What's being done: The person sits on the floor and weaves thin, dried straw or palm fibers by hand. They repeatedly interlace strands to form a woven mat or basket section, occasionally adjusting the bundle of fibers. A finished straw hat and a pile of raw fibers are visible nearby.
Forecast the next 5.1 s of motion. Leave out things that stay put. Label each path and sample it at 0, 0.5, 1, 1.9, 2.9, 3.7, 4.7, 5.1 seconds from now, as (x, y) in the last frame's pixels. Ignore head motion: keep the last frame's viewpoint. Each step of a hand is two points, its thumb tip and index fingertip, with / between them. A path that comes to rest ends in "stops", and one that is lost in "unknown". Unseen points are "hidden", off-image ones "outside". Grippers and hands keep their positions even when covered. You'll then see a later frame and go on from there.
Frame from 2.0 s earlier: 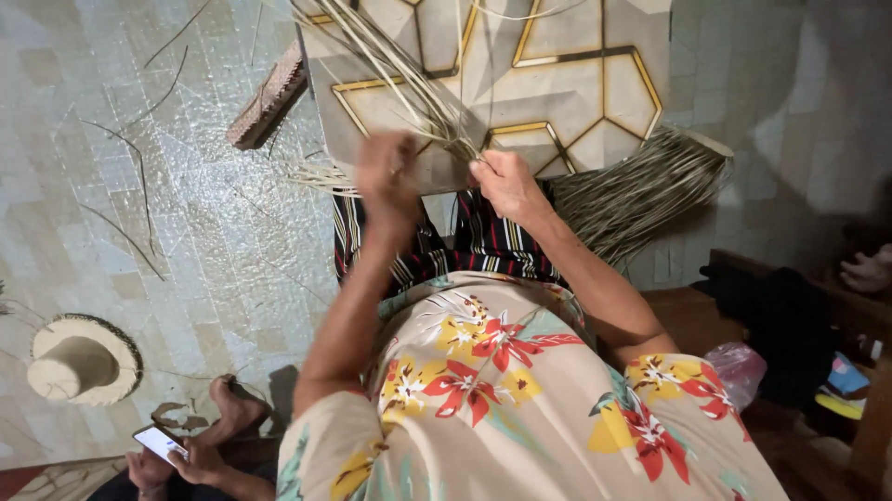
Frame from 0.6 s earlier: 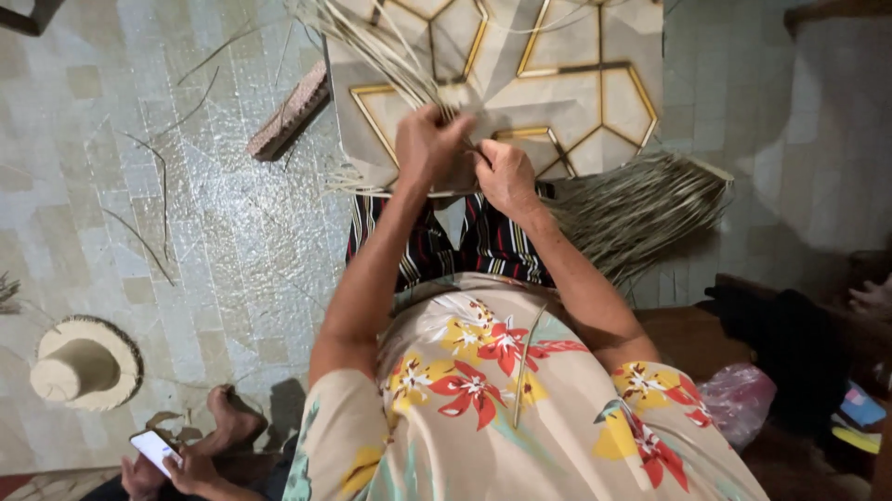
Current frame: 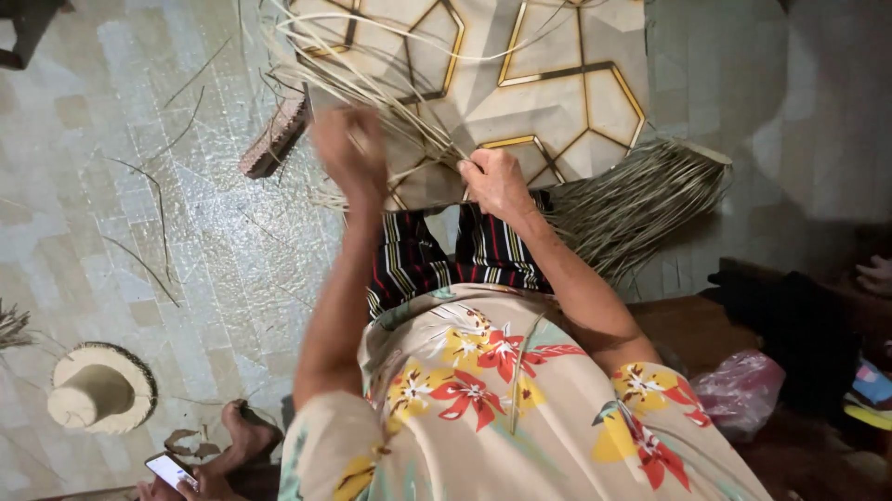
bundle of pale, partly woven straw strands: (443, 141) (440, 142) (445, 145) (449, 156) (447, 157) (443, 177) (439, 170) (446, 172)
left hand: (371, 106)/(351, 107) (441, 153)/(435, 149) (461, 143)/(442, 153) (456, 168)/(448, 187) (444, 198)/(461, 172) (251, 39)/(258, 58) (471, 213)/(469, 191) (466, 208)/(468, 207)
right hand: (465, 165)/(468, 180) (464, 166)/(476, 181) (510, 201)/(528, 222) (496, 84)/(490, 92) (440, 217)/(447, 222) (507, 233)/(506, 236) (478, 207)/(483, 200) (468, 209)/(470, 201)

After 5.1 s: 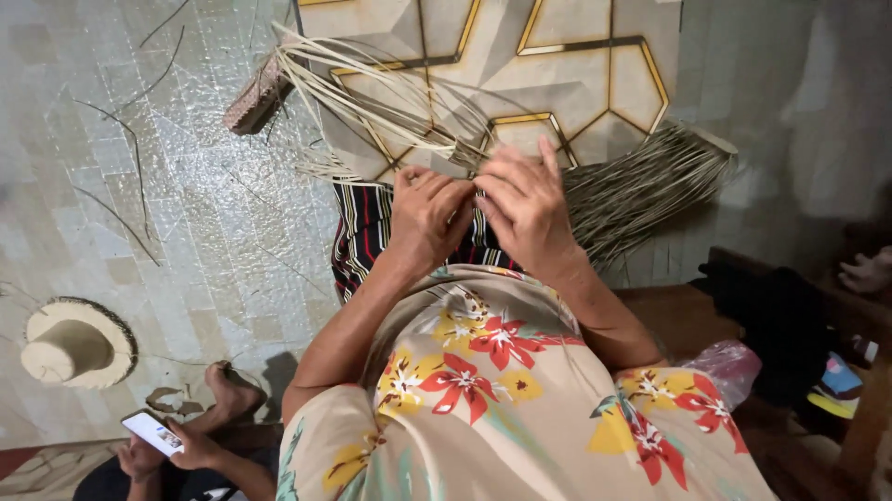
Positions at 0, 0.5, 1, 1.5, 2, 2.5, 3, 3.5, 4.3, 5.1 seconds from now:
bundle of pale, partly woven straw strands: (454, 149) (449, 149) (451, 149) (450, 155) (449, 155) (446, 155) (424, 160) (391, 162) (454, 113) (456, 118)
left hand: (473, 190)/(475, 188) (395, 151)/(394, 149) (293, 137)/(288, 112) (460, 198)/(464, 192) (374, 173)/(385, 184) (364, 182)/(373, 184) (407, 142)/(413, 149) (378, 126)/(378, 127) unknown
right hand: (476, 191)/(478, 182) (490, 188)/(491, 195) (514, 199)/(513, 207) (474, 198)/(465, 194) (656, 94)/(641, 97) (697, 93)/(701, 68) (464, 184)/(463, 181) (438, 224)/(415, 250) (470, 169)/(469, 185) (470, 167)/(477, 179)

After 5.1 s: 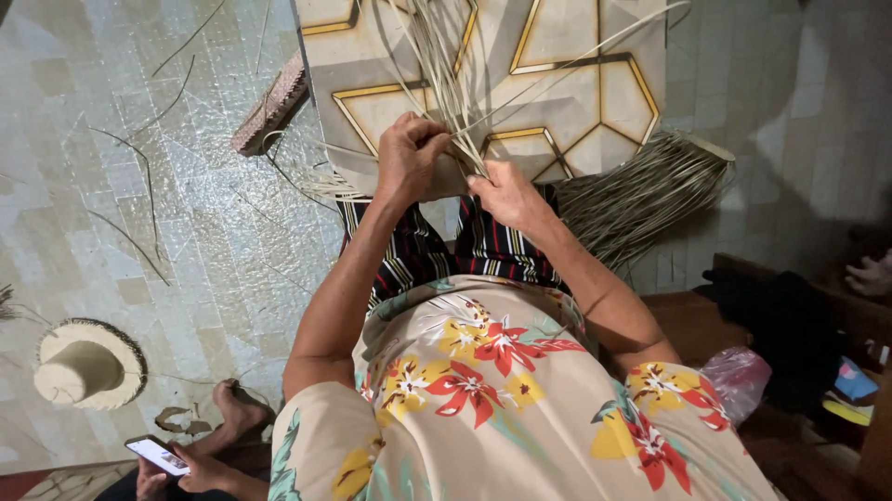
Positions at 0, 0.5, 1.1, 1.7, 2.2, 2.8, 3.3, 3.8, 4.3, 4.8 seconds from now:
right hand: (471, 179)/(478, 190) (453, 135)/(446, 127) (457, 161)/(459, 158) (469, 159)/(476, 154) (470, 137)/(456, 127) (467, 115)/(462, 95) (456, 124)/(463, 128) (459, 159)/(464, 152) (474, 151)/(485, 155) (462, 147)/(468, 159)

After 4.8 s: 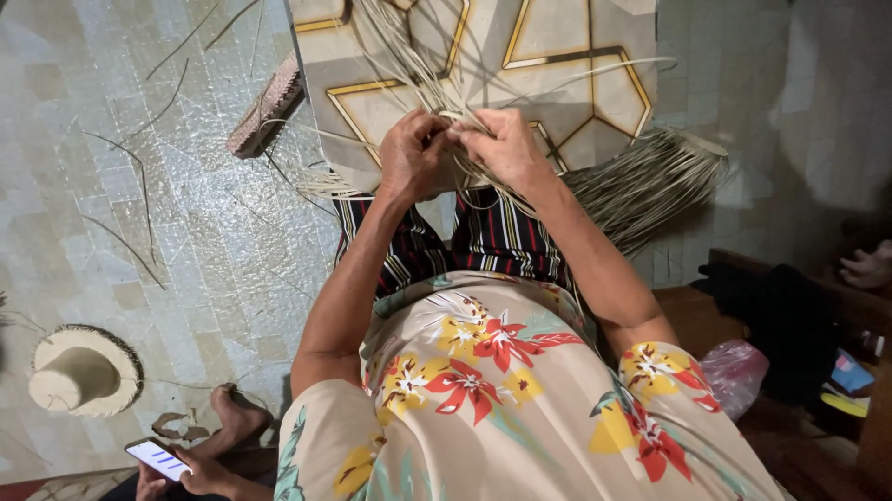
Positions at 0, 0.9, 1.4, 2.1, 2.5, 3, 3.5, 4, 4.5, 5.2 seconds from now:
right hand: (456, 140)/(462, 152) (454, 107)/(467, 110) (445, 114)/(450, 117) (451, 143)/(455, 131) (451, 150)/(454, 140) (463, 145)/(471, 131) (463, 141)/(470, 135) (449, 134)/(463, 143) (461, 131)/(467, 122) (462, 153)/(471, 155)

